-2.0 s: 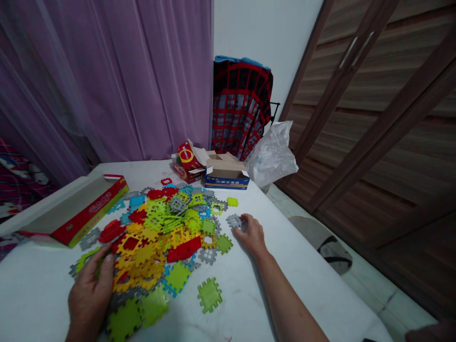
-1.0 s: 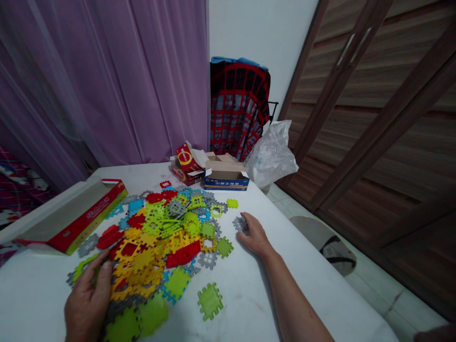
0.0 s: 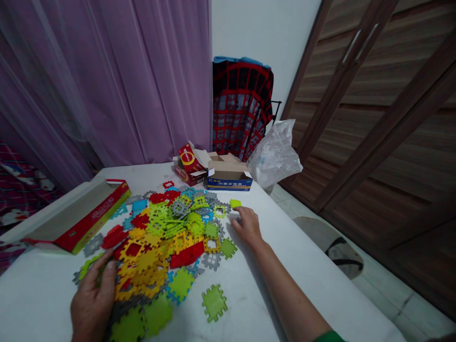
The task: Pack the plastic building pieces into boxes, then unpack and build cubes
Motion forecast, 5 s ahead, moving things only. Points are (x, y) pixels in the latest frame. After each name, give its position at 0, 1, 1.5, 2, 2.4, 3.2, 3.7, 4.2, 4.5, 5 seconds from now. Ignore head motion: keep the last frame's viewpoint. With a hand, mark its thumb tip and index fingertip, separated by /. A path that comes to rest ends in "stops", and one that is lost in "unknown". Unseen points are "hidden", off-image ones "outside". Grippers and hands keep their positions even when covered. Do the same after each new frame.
gray plastic building piece: hidden (210, 210) (255, 222) (257, 224) (238, 221) (238, 224) (239, 225) (239, 218) stops
right hand: (233, 220)/(232, 210) (208, 213)/(204, 212) (258, 221)/(258, 227) (260, 232)/(261, 225) (241, 229)/(244, 220) (241, 231)/(244, 220) (241, 232)/(245, 221) (240, 224)/(245, 215) stops

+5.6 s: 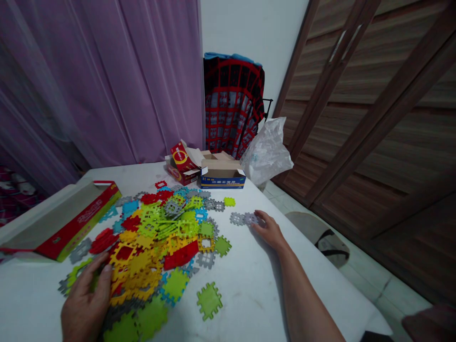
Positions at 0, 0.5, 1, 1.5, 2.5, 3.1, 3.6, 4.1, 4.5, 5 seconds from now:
gray plastic building piece: (250, 219) (252, 222) (239, 216) (237, 218) (230, 220) stops
gray plastic building piece: (210, 204) (210, 204) (210, 204) (210, 204) (210, 204) (210, 204) (210, 204) (217, 205) (248, 220) (247, 221)
right hand: (254, 224)/(254, 212) (250, 229)/(252, 216) (237, 219)/(243, 213) (234, 223)/(238, 211) (228, 225)/(235, 211) (230, 226)/(236, 213) (220, 213)/(218, 202) (218, 202)/(216, 201) (258, 219)/(257, 223) (252, 228)/(250, 216)

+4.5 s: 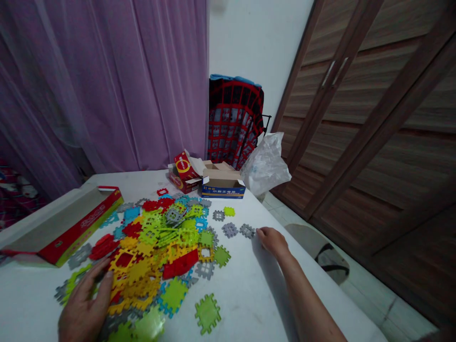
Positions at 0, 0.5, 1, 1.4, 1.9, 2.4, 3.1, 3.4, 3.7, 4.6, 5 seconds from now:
gray plastic building piece: (247, 231) (247, 231) (231, 228) stops
gray plastic building piece: (219, 216) (219, 216) (219, 216) (219, 216) (219, 216) (219, 216) (219, 216) (219, 216) (219, 216) (240, 210) (252, 231)
right hand: (257, 229)/(256, 234) (252, 239)/(250, 227) (233, 235)/(239, 222) (233, 238)/(239, 224) (232, 237)/(238, 224) (232, 239)/(236, 224) (232, 238)/(237, 224) (230, 235)/(236, 222) (230, 232)/(236, 221) (238, 206)/(234, 207) (261, 227)/(257, 224)

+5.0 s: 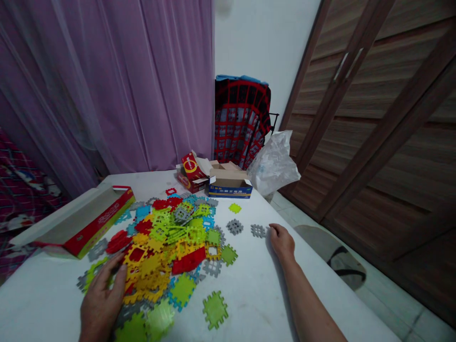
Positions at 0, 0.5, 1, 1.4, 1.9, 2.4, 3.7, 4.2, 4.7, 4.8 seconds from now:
gray plastic building piece: (259, 231) (258, 230) (250, 222) (236, 224) stops
green square building piece: (214, 237) (214, 237) (214, 237) (214, 237) (214, 237) (214, 237) (214, 237) (228, 208) (223, 212) (223, 212)
right hand: (268, 227)/(264, 224) (258, 233)/(261, 225) (248, 227)/(256, 217) (236, 230)/(244, 213) (236, 231)/(243, 214) (234, 233)/(244, 215) (213, 244)/(210, 237) (229, 212)/(227, 206) (231, 205)/(229, 204) (236, 205)/(234, 203)

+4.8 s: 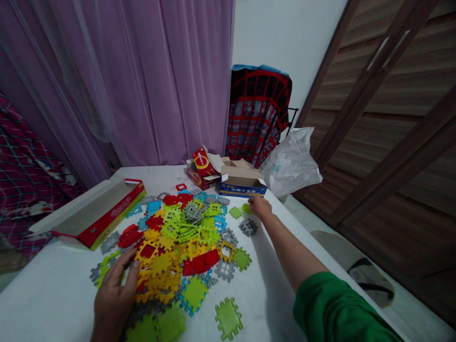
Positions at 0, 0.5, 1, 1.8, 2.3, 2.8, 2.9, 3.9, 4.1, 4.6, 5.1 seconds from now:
lime frame building piece: (214, 209) (214, 209) (214, 209) (213, 209) (227, 220) (226, 242) (226, 241) (228, 241) (246, 247) (255, 244) (255, 244)
right hand: (248, 205)/(246, 202) (254, 205)/(251, 204) (254, 214)/(257, 207) (219, 207)/(220, 200) (235, 223)/(231, 224) (241, 255)/(234, 247) (234, 253)/(230, 240) (230, 252)/(232, 238) (246, 253)/(251, 240) (254, 249)/(261, 240) (245, 231)/(255, 217)

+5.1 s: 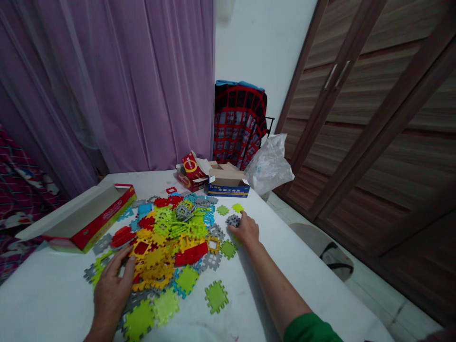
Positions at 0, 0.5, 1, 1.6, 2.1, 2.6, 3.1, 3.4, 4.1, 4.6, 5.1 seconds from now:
gray plastic building piece: (234, 220) (241, 215) (243, 215) (243, 215) (243, 215) (243, 215) (243, 215) (243, 215) hidden hidden hidden
lime frame building piece: (241, 237) (241, 238) (241, 238) (228, 224) stops
gray plastic building piece: (216, 231) (216, 231) (216, 231) (216, 231) (216, 231) (217, 229) (225, 232) (230, 234) (240, 216) (245, 214) (245, 214)
right hand: (231, 225)/(240, 213) (240, 221)/(247, 209) (250, 225)/(251, 221) (228, 229)/(231, 223) (224, 231)/(223, 226) (220, 233)/(219, 223) (227, 231)/(230, 234) (227, 239)/(231, 234) (239, 222)/(245, 214) (245, 217)/(254, 208) (244, 218)/(253, 209)

